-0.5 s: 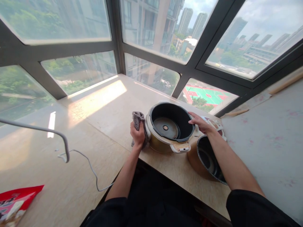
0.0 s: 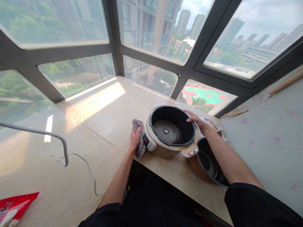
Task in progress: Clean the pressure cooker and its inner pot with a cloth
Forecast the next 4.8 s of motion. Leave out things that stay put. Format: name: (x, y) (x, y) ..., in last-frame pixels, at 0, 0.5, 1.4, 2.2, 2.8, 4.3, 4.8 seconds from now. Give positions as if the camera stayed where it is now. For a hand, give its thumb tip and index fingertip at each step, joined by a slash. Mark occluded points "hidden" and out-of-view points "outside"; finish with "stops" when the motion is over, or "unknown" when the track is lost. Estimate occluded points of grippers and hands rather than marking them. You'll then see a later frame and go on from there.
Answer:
cream and gold pressure cooker body: (170, 131) (168, 131) (164, 130) (159, 131) stops
grey-purple patterned cloth: (139, 137) (139, 128) (141, 112) (131, 122) hidden (220, 199) (243, 222)
left hand: (139, 128)/(139, 127) (140, 119)/(138, 119) (151, 106)/(148, 107) (136, 112)/(133, 112) unknown

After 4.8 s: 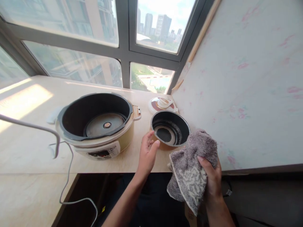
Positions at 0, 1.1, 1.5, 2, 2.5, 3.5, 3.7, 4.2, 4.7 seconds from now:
grey-purple patterned cloth: (193, 167) (161, 132) (161, 134) (170, 129) (190, 147) (160, 149) (162, 138) (181, 132) hidden
black and copper inner pot: (170, 130) (172, 129) (172, 131) (169, 136) stops
left hand: (159, 140)/(155, 132) (155, 131)/(152, 120) (156, 134)/(152, 121) (156, 141)/(146, 126) (154, 138)/(146, 126) (148, 133)/(148, 128) (150, 134)/(147, 129) (151, 132)/(146, 128) (151, 133)/(149, 126)
right hand: (198, 154)/(200, 146) (151, 129)/(150, 121) (152, 129)/(152, 123) (168, 121)/(167, 117) (184, 132)/(181, 132) (150, 130)/(144, 127) (153, 122)/(149, 118) (179, 119)/(177, 118) unknown

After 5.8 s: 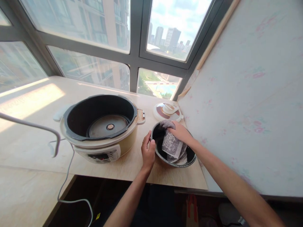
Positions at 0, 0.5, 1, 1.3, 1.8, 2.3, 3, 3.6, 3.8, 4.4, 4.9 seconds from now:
grey-purple patterned cloth: (173, 144) (167, 153) (174, 147) (173, 144) (172, 144) (169, 145) (172, 156) (168, 143) (165, 139) (169, 152) (159, 141)
left hand: (153, 140)/(151, 132) (152, 140)/(152, 132) (153, 140)/(152, 131) (153, 140)/(151, 131) (153, 140)/(151, 131) (155, 140)/(152, 128) (154, 139)/(149, 131) (155, 140)/(151, 129) (155, 139)/(151, 129) (155, 138)/(151, 130) (147, 135)/(151, 130)
right hand: (168, 128)/(168, 124) (153, 146)/(153, 138) (175, 159)/(165, 154) (174, 153)/(165, 145) (172, 152)/(167, 142) (166, 138)/(168, 133) (166, 161)/(162, 157) (167, 139)/(162, 141) (162, 137)/(157, 135) (164, 148)/(155, 145) (155, 130)/(155, 127)

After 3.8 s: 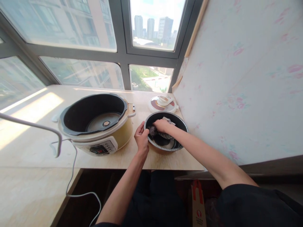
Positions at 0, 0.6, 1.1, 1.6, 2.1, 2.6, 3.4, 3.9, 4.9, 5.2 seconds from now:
grey-purple patterned cloth: (160, 129) (164, 141) (153, 131) (175, 127) (173, 138) (167, 138) (157, 137) (172, 147) (169, 124) (176, 137)
black and copper inner pot: (166, 132) (166, 132) (167, 133) (167, 132) (166, 133) (167, 133) (167, 132) (168, 135) (170, 138) (171, 138)
left hand: (149, 130)/(144, 122) (148, 129)/(144, 122) (140, 127)/(144, 122) (149, 131)/(144, 122) (149, 131)/(145, 122) (149, 131)/(146, 122) (144, 129)/(145, 121) (149, 128)/(148, 122) (152, 134)/(156, 125) (153, 132)/(150, 124)
right hand: (157, 128)/(153, 127) (159, 138)/(151, 136) (148, 122)/(148, 118) (173, 114)/(172, 112) (169, 129)/(169, 127) unknown

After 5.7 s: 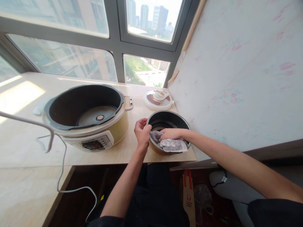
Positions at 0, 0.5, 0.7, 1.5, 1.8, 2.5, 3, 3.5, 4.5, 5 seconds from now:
grey-purple patterned cloth: (169, 143) (160, 131) (165, 130) (168, 137) (167, 131) (172, 135) (166, 133) (181, 127) (146, 132) (136, 138)
left hand: (150, 126)/(146, 120) (151, 126)/(149, 120) (151, 126)/(149, 120) (150, 127)/(148, 120) (150, 126)/(148, 120) (150, 127)/(148, 119) (150, 127)/(149, 120) (150, 127)/(148, 119) (157, 150)/(142, 129) (135, 145)/(133, 134)
right hand: (160, 142)/(160, 142) (156, 120)/(156, 120) (164, 117)/(163, 117) (161, 125)/(160, 124) (155, 136)/(151, 137) (173, 138)/(170, 144) (172, 133)/(163, 137) (187, 127)/(185, 121) (151, 142)/(151, 126) (146, 152)/(146, 134)

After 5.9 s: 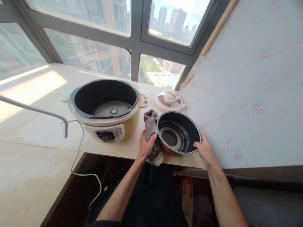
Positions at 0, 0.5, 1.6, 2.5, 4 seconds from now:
left hand: (155, 134)/(153, 129) (154, 126)/(153, 126) (153, 131)/(151, 128) (153, 131)/(150, 128) (153, 135)/(150, 130)
right hand: (193, 144)/(192, 129) (194, 137)/(190, 123) (192, 146)/(192, 132) (189, 131)/(190, 126) (190, 145)/(192, 137)

